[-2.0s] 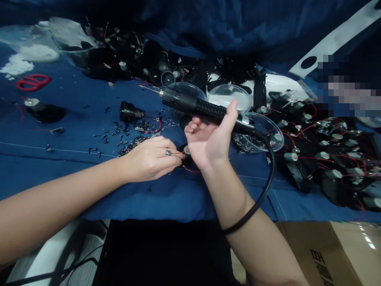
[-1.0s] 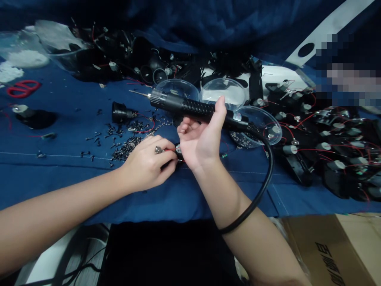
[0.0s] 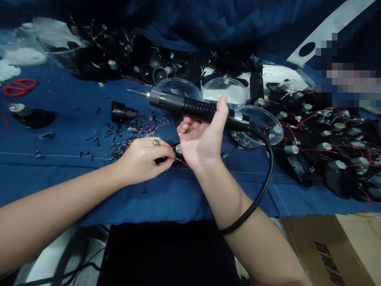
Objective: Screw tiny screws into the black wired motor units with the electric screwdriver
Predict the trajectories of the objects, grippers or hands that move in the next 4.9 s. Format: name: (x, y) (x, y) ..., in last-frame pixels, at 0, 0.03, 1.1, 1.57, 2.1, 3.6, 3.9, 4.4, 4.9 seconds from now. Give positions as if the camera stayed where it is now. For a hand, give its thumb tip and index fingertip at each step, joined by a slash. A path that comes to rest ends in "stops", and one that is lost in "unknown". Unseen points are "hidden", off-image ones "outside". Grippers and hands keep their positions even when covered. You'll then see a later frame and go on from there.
black electric screwdriver: (198, 109) (198, 109) (197, 109) (196, 110) (196, 111) (194, 111) (193, 111) (283, 166) (266, 177)
right hand: (224, 93)/(196, 108) (225, 93)/(197, 108) (221, 95)/(195, 110) (219, 95)/(193, 113) (216, 94)/(191, 111) (222, 93)/(190, 112) (223, 93)/(189, 111) (350, 163)/(282, 158) (283, 169)/(247, 160)

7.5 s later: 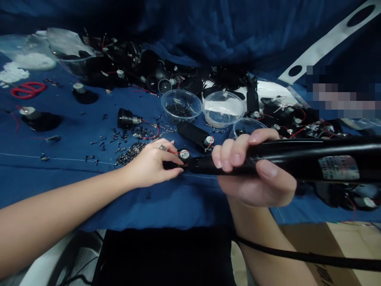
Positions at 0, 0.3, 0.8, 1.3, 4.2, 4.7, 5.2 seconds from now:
black electric screwdriver: (280, 160) (279, 168) (269, 168) (261, 141) hidden hidden outside
left hand: (181, 167)/(184, 165) (179, 168)/(183, 164) (180, 167)/(183, 164) (179, 164)/(182, 165) (145, 138)/(149, 139) (150, 139)/(148, 142) (144, 133)/(143, 138)
right hand: (264, 165)/(260, 146) (283, 176)/(282, 158) (264, 175)/(264, 161) (218, 155)/(220, 136) unknown

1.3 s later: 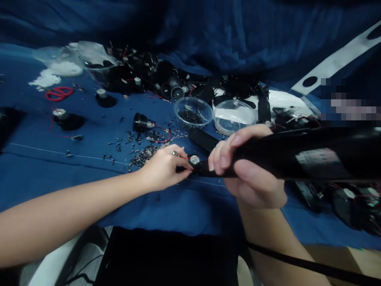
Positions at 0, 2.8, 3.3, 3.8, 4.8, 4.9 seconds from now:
black electric screwdriver: (280, 156) hidden hidden outside (266, 144) (267, 144)
left hand: (190, 169)/(193, 171) (158, 142)/(161, 143) (162, 143)/(160, 146) (158, 138)/(156, 142) (182, 149)/(182, 152) (183, 150)/(183, 154)

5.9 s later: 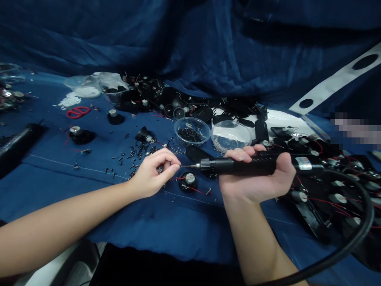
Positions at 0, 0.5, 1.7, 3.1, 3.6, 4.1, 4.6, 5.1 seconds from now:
black electric screwdriver: (256, 165) (258, 168) (272, 165) (276, 161) (280, 160) (279, 161) stops
round black motor unit with red wires: (189, 181) (189, 181) (189, 181) (189, 181) (189, 181) (189, 181) (189, 181) (193, 194)
oblong black plastic housing: hidden hidden (205, 110) (162, 243) (160, 203) (163, 179) (179, 180) (172, 200)
left hand: (177, 165)/(178, 168) (179, 170)/(179, 171) (208, 115)/(202, 109) (166, 228)/(186, 218) (170, 197)/(184, 175) (169, 172)/(174, 166) (182, 175)/(191, 174) (180, 210)/(178, 186)
right hand: (293, 155)/(260, 150) (293, 156)/(261, 151) (305, 153)/(277, 150) (310, 152)/(290, 150) (312, 152)/(290, 151) (311, 152)/(291, 150) (308, 152)/(288, 149) (311, 151)/(290, 149)

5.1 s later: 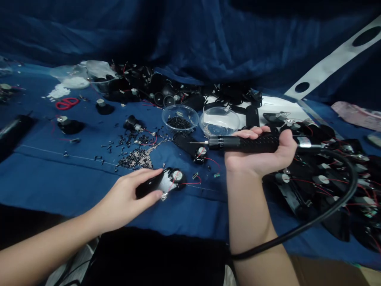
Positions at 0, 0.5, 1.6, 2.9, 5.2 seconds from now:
black electric screwdriver: (257, 143) (256, 144) (257, 143) (248, 148) (215, 143)
oblong black plastic housing: (157, 184) (164, 166) (162, 181) (159, 180) (169, 172)
left hand: (163, 192)/(164, 171) (155, 174)/(170, 173) (166, 193)/(171, 179) (166, 173)/(166, 171) (173, 189)/(176, 165)
right hand: (289, 131)/(269, 131) (287, 131)/(268, 130) (288, 130)/(268, 129) (264, 137)/(241, 132) (180, 137)/(189, 135)

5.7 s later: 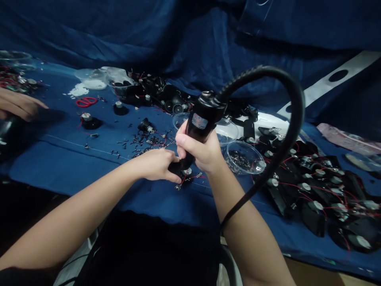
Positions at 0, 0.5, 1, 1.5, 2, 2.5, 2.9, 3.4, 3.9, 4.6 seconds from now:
black electric screwdriver: (198, 130) (214, 133) (293, 151) (307, 191) (220, 166) (180, 155) (209, 147) (227, 141) (252, 149) (240, 149)
round black motor unit with red wires: (187, 175) (185, 175) (187, 175) (199, 180) (216, 168) (216, 168) (216, 168) hidden hidden hidden
oblong black plastic housing: (177, 169) (177, 169) (180, 175) (193, 181) (207, 159) stops
round black motor unit with red wires: (146, 126) (146, 126) (146, 126) (146, 126) (146, 125) (146, 123) (143, 108) (186, 168) stops
right hand: (172, 136)/(179, 140) (192, 145)/(191, 137) (287, 151)/(268, 129) (332, 202)/(307, 174) unknown

